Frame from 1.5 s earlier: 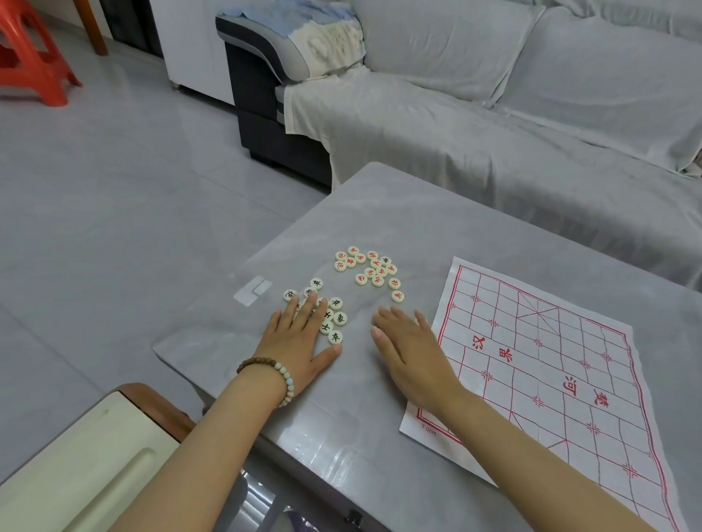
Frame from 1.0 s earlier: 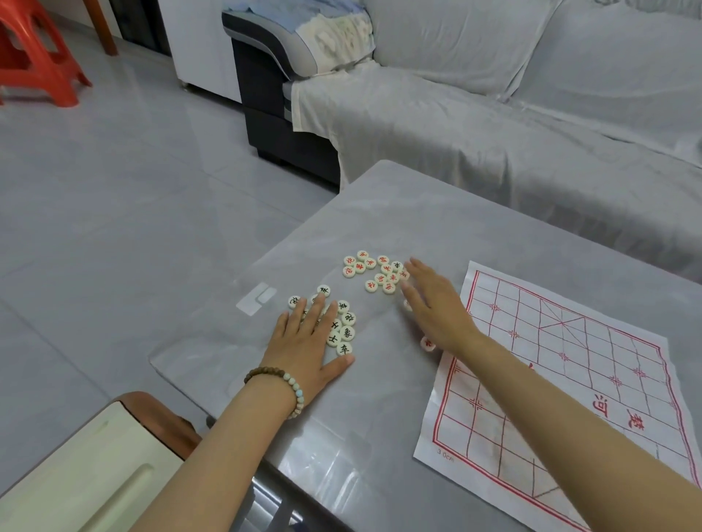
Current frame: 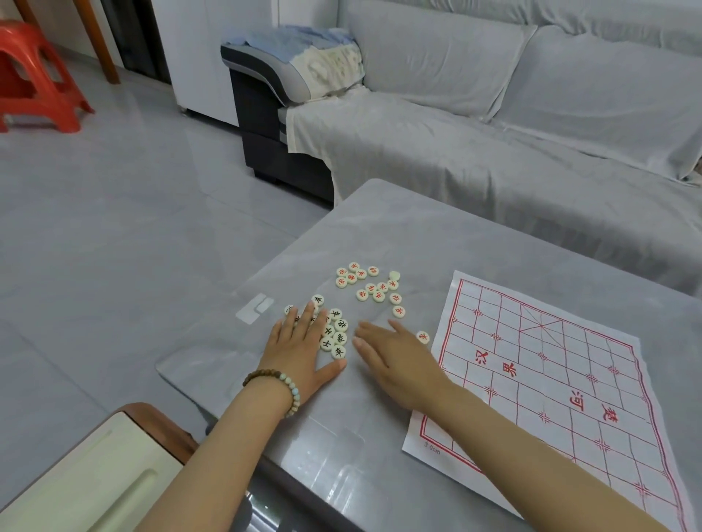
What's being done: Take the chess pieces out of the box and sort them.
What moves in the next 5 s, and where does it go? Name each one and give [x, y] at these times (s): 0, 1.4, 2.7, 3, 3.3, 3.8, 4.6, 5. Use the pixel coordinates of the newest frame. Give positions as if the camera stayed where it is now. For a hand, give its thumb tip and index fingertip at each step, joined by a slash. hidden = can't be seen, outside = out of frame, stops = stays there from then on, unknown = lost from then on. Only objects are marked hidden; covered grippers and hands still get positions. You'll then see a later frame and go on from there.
left hand: [350, 356]/[323, 301] [360, 323]/[337, 277] [343, 312]/[324, 275] [352, 311]/[335, 277] [378, 313]/[366, 282] [431, 319]/[417, 294] [513, 430]/[487, 367] [509, 426]/[485, 362]
right hand: [357, 337]/[351, 339] [399, 274]/[392, 263] [345, 274]/[334, 259] [366, 262]/[359, 248] [408, 270]/[402, 254] [514, 356]/[507, 326] [603, 487]/[572, 410] [572, 462]/[564, 406]

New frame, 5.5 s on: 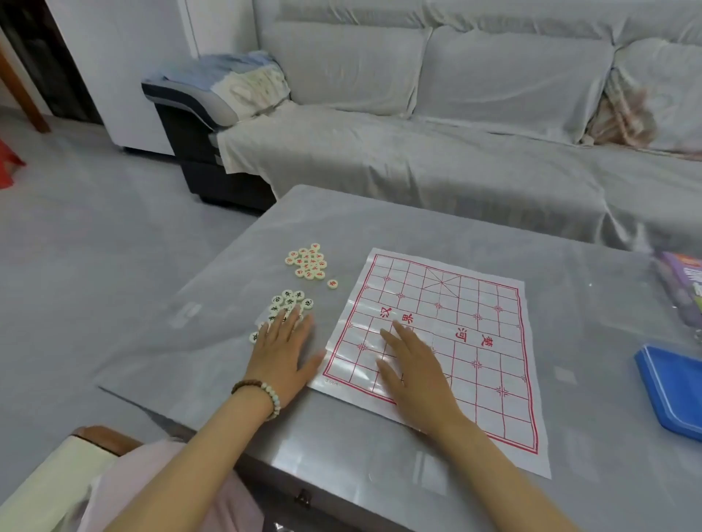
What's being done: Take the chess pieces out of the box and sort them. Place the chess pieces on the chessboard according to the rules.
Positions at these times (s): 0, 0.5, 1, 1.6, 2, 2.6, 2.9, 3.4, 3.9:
pair of black-marked chess pieces: [260, 337] [258, 337] [260, 360] [329, 333] [411, 353] stops
pair of black-marked chess pieces: hidden [285, 339] [291, 358] [395, 341] [442, 364] stops
pair of black-marked chess pieces: hidden hidden hidden hidden hidden hidden [297, 315] [302, 331] [303, 332]
left hand: [330, 349]/[309, 305] [271, 348]/[261, 316] [270, 362]/[272, 347] [339, 335]/[339, 324] [421, 356]/[424, 344] [309, 337]/[289, 291] [283, 330]/[271, 302] [277, 335]/[277, 318] [282, 329]/[276, 299]
right hand: [377, 356]/[379, 325] [280, 352]/[281, 324] [283, 360]/[281, 350] [389, 345]/[385, 334] [434, 363]/[432, 351] [343, 338]/[344, 311] [299, 322]/[301, 297] [289, 335]/[291, 325] [292, 334]/[291, 325]

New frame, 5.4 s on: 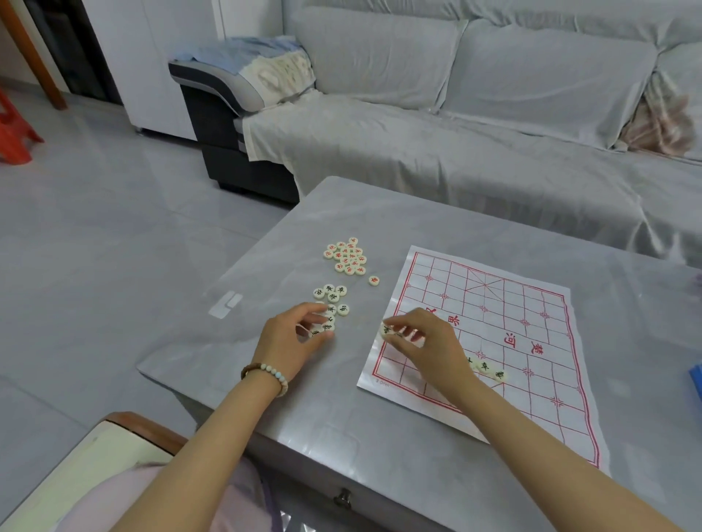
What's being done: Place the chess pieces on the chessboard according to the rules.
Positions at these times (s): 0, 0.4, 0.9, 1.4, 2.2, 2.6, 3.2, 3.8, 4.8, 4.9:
pair of black-marked chess pieces: [322, 327] [450, 373] [455, 381] stops
pair of black-marked chess pieces: [394, 329] [499, 384] [489, 389] stops
pair of black-marked chess pieces: hidden [325, 313] [325, 313] [325, 313] [328, 321] [351, 323] [456, 337] hidden [453, 337] [453, 337]
pair of black-marked chess pieces: hidden [339, 309] [339, 309] [339, 309] [350, 315] [393, 312] [505, 354] hidden [502, 359] [502, 359]
pair of black-marked chess pieces: hidden hidden hidden hidden [324, 289] [324, 289] [324, 289] hidden [312, 299] [311, 302]
left hand: [333, 332]/[332, 309] [463, 378]/[468, 357] [434, 357]/[433, 332] [334, 329]/[321, 292] [338, 323]/[335, 310] [361, 325]/[358, 316] [469, 340]/[461, 326] [350, 303]/[340, 271] [319, 304]/[321, 288] [320, 305]/[322, 295]
right hand: [386, 334]/[382, 321] [488, 388]/[485, 372] [471, 377]/[468, 363] [347, 326]/[339, 304] [342, 315]/[338, 304] [386, 315]/[382, 301] [495, 356]/[490, 340] [406, 309]/[402, 292] [327, 303]/[326, 295] [332, 304]/[328, 297]

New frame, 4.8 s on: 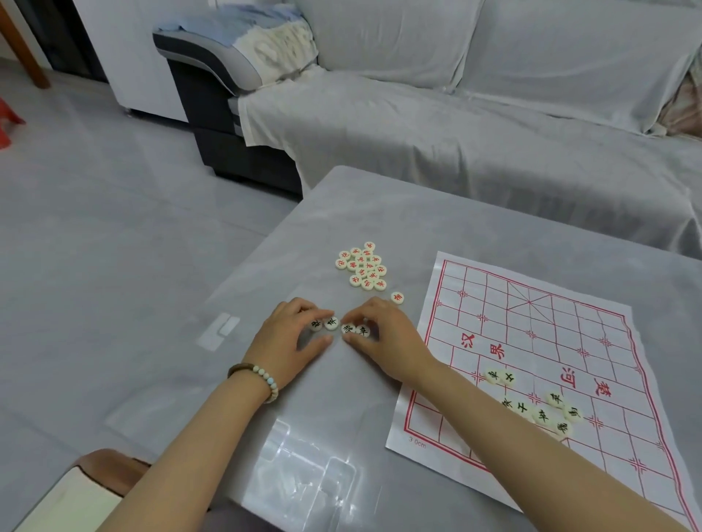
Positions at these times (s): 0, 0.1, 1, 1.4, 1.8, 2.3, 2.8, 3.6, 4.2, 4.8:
pair of black-marked chess pieces: [324, 324] [322, 327] [397, 349] [467, 395] stops
pair of black-marked chess pieces: [355, 330] [360, 333] [465, 355] [619, 450] [604, 460] [596, 463] stops
pair of red-marked chess pieces: hidden hidden hidden hidden hidden hidden hidden [364, 297] [363, 302] [487, 294]
pair of red-marked chess pieces: hidden hidden hidden hidden hidden hidden hidden [385, 299] [385, 302] [543, 303]
left hand: [332, 332]/[335, 310] [333, 333]/[336, 319] [406, 354]/[409, 336] [490, 404]/[484, 378] [509, 426]/[469, 359] [495, 441]/[457, 348] [455, 384]/[420, 317] [372, 311]/[368, 279] [373, 301]/[369, 293] [500, 296]/[496, 283]
right hand: [343, 330]/[340, 319] [348, 332]/[343, 321] [456, 362]/[452, 344] [605, 455]/[603, 439] [599, 458]/[594, 416] [612, 493]/[599, 412] [560, 422]/[555, 365] [386, 313]/[379, 290] [379, 300]/[375, 290] [538, 303]/[535, 291]

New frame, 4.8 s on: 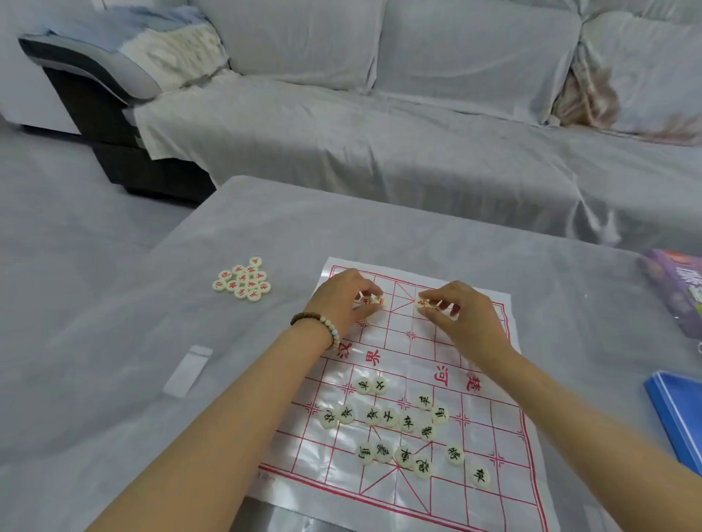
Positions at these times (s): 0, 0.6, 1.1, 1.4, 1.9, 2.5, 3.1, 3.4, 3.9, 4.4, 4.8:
pair of red-marked chess pieces: [373, 301] [406, 312] stops
pair of red-marked chess pieces: [428, 303] [434, 318] stops
pair of red-marked chess pieces: hidden hidden hidden [223, 290] [222, 320] [235, 322] [402, 329] stops
pair of red-marked chess pieces: hidden hidden hidden [265, 293] [263, 317] [277, 309] [448, 338] [435, 337] stops
left hand: [382, 301]/[381, 288] [381, 309]/[379, 280] [241, 304]/[226, 270] [233, 310]/[234, 279] [233, 324]/[233, 298] [243, 321]/[246, 310] [411, 330]/[414, 312] [411, 328]/[412, 312] [309, 305]/[301, 272] [279, 271]/[273, 247] [262, 319]/[269, 287]
right hand: [418, 305]/[417, 292] [402, 317]/[402, 295] [251, 311]/[255, 274] [254, 322]/[255, 291] [249, 324]/[249, 307] [273, 310]/[272, 301] [444, 339]/[442, 326] [428, 336]/[427, 321] [363, 313]/[362, 301] [305, 296]/[302, 285] [295, 311]/[290, 300]

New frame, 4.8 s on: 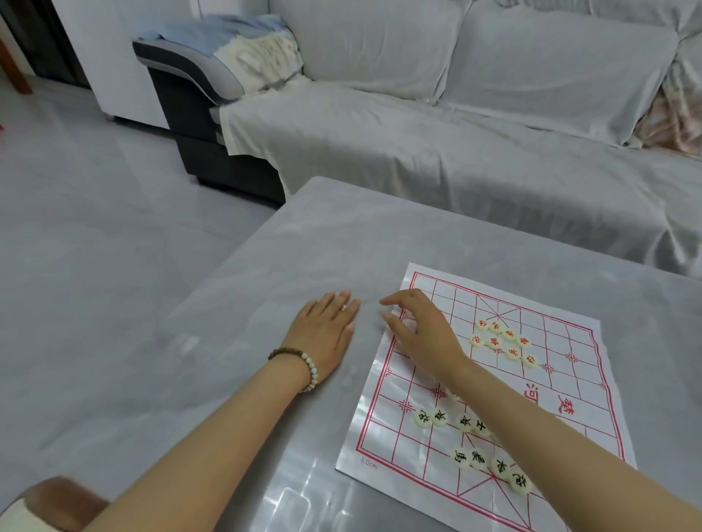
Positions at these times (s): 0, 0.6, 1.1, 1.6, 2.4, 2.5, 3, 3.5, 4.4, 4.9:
pair of red-marked chess pieces: hidden [305, 344] [299, 358] [302, 358] [477, 290] [487, 294] [486, 307] stops
pair of red-marked chess pieces: hidden [339, 335] [344, 352] [343, 349] [528, 312] [530, 312] [523, 317] [519, 322] stops
pair of red-marked chess pieces: hidden hidden [318, 334] [318, 334] [318, 334] [318, 334] [318, 334] [318, 334] [304, 348] [313, 339]
left hand: [351, 316]/[357, 286] [320, 355]/[307, 301] [313, 366]/[314, 348] [314, 362]/[313, 345] [490, 294]/[485, 282] [499, 298]/[493, 287] [477, 301]/[473, 282] [351, 361]/[339, 320] [309, 353]/[313, 315] [323, 340]/[324, 311]
right hand: [385, 312]/[379, 300] [337, 347]/[331, 313] [332, 357]/[330, 342] [335, 352]/[332, 336] [517, 314]/[515, 304] [516, 313]/[516, 304] [505, 316]/[504, 302] [376, 339]/[372, 322] [322, 351]/[315, 339] [333, 339]/[327, 330]

